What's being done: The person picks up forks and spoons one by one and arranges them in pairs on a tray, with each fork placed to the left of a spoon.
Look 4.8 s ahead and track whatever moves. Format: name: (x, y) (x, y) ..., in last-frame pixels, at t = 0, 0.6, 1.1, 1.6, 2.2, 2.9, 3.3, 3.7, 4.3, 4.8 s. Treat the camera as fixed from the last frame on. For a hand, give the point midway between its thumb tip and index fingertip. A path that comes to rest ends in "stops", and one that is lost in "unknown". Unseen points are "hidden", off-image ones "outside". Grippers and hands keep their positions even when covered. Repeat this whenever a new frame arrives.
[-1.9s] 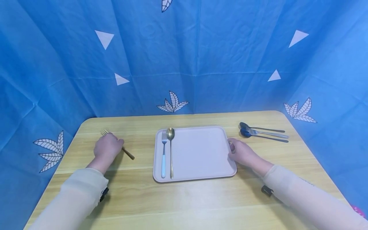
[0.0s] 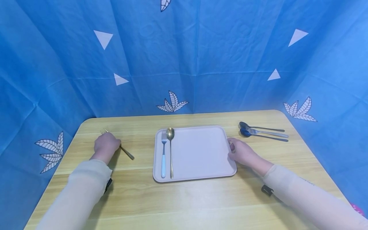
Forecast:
gold fork: (119, 145) (120, 145) (120, 146) (121, 148) (127, 151) (132, 153) (134, 154) (137, 155) (140, 154) (146, 152)
left hand: (112, 145) (113, 145) (115, 143) (118, 142) (123, 148) (128, 150) (131, 150) (135, 151) (136, 150) (142, 150)

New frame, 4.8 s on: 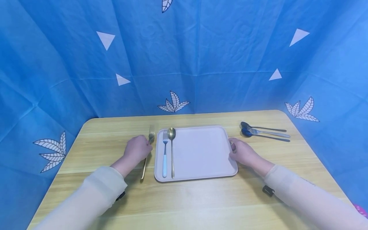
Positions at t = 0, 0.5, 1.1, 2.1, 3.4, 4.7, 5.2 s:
gold fork: (147, 152) (154, 152) (162, 152) (172, 153) (182, 153) (187, 152) (187, 153)
left hand: (144, 149) (152, 149) (158, 149) (168, 150) (179, 150) (184, 149) (184, 149)

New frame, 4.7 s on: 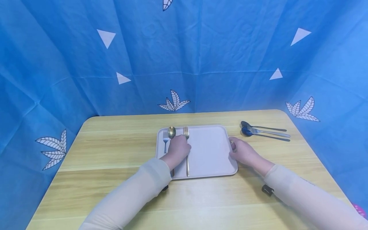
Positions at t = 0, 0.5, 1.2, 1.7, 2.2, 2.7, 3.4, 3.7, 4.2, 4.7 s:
left hand: (184, 148) (184, 148) (185, 148) (185, 148) (185, 147) (175, 143) (155, 144) (154, 147) (154, 153) (153, 153)

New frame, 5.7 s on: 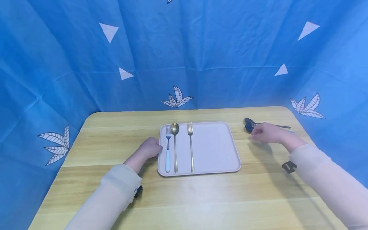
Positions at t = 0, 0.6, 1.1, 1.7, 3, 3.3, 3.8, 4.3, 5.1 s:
blue metallic spoon: (270, 133) (270, 133) (270, 133) (269, 133) (266, 138) (265, 139) (264, 142) (262, 145) (259, 147)
right hand: (250, 137) (262, 130) (264, 131) (262, 133) (260, 136) (259, 137) (258, 140) (255, 142) (252, 143)

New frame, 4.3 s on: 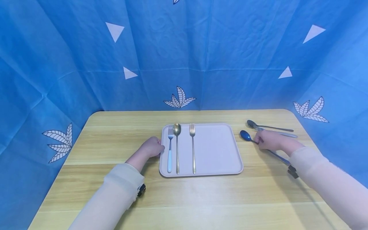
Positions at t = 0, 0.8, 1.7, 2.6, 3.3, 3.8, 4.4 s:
blue metallic spoon: (265, 148) (262, 149) (255, 149) (246, 148) (239, 149) (235, 147) (229, 146)
right hand: (257, 144) (255, 145) (247, 143) (239, 142) (232, 144) (229, 144) (223, 142)

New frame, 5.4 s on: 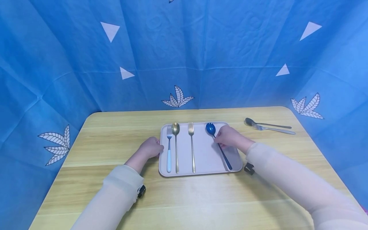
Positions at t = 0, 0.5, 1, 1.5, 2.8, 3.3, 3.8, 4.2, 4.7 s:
blue metallic spoon: (219, 146) (215, 146) (211, 146) (207, 146) (203, 146) stops
right hand: (216, 143) (212, 143) (207, 143) (204, 142) (199, 141) stops

